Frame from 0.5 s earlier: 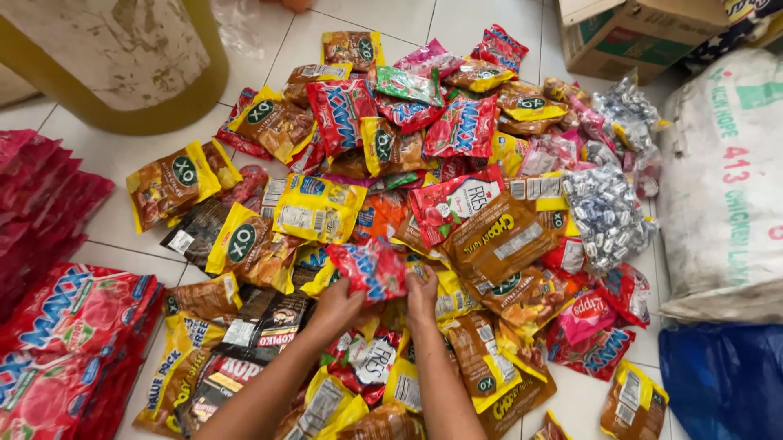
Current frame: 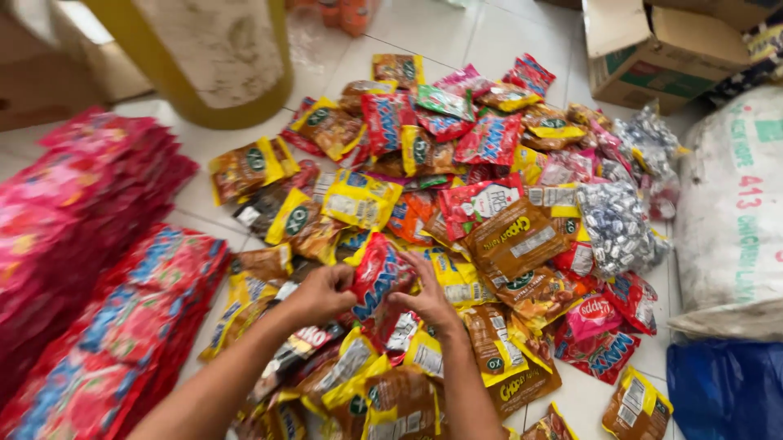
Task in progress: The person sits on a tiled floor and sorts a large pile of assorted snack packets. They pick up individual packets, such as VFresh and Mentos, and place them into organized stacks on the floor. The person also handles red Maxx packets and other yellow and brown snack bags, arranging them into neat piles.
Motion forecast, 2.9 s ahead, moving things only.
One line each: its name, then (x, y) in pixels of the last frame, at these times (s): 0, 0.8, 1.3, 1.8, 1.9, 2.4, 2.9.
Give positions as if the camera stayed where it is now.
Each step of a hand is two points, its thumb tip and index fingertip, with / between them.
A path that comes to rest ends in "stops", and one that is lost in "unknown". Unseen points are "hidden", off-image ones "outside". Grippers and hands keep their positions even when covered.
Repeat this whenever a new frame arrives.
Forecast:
red Maxx candy packet: (380, 279) (221, 360) (208, 359) (175, 321) (171, 314) (153, 305) (148, 379)
left hand: (353, 301)/(339, 295) (190, 363)/(180, 349) (185, 349)/(167, 321) (136, 338)/(143, 320) (132, 326)/(135, 308) (143, 369)/(111, 319) (154, 416)/(121, 400)
right hand: (390, 299)/(402, 255) (246, 389)/(243, 328) (219, 354)/(209, 338) (224, 323)/(217, 310) (223, 326)/(217, 312) (204, 336)/(199, 301) (187, 389)/(182, 364)

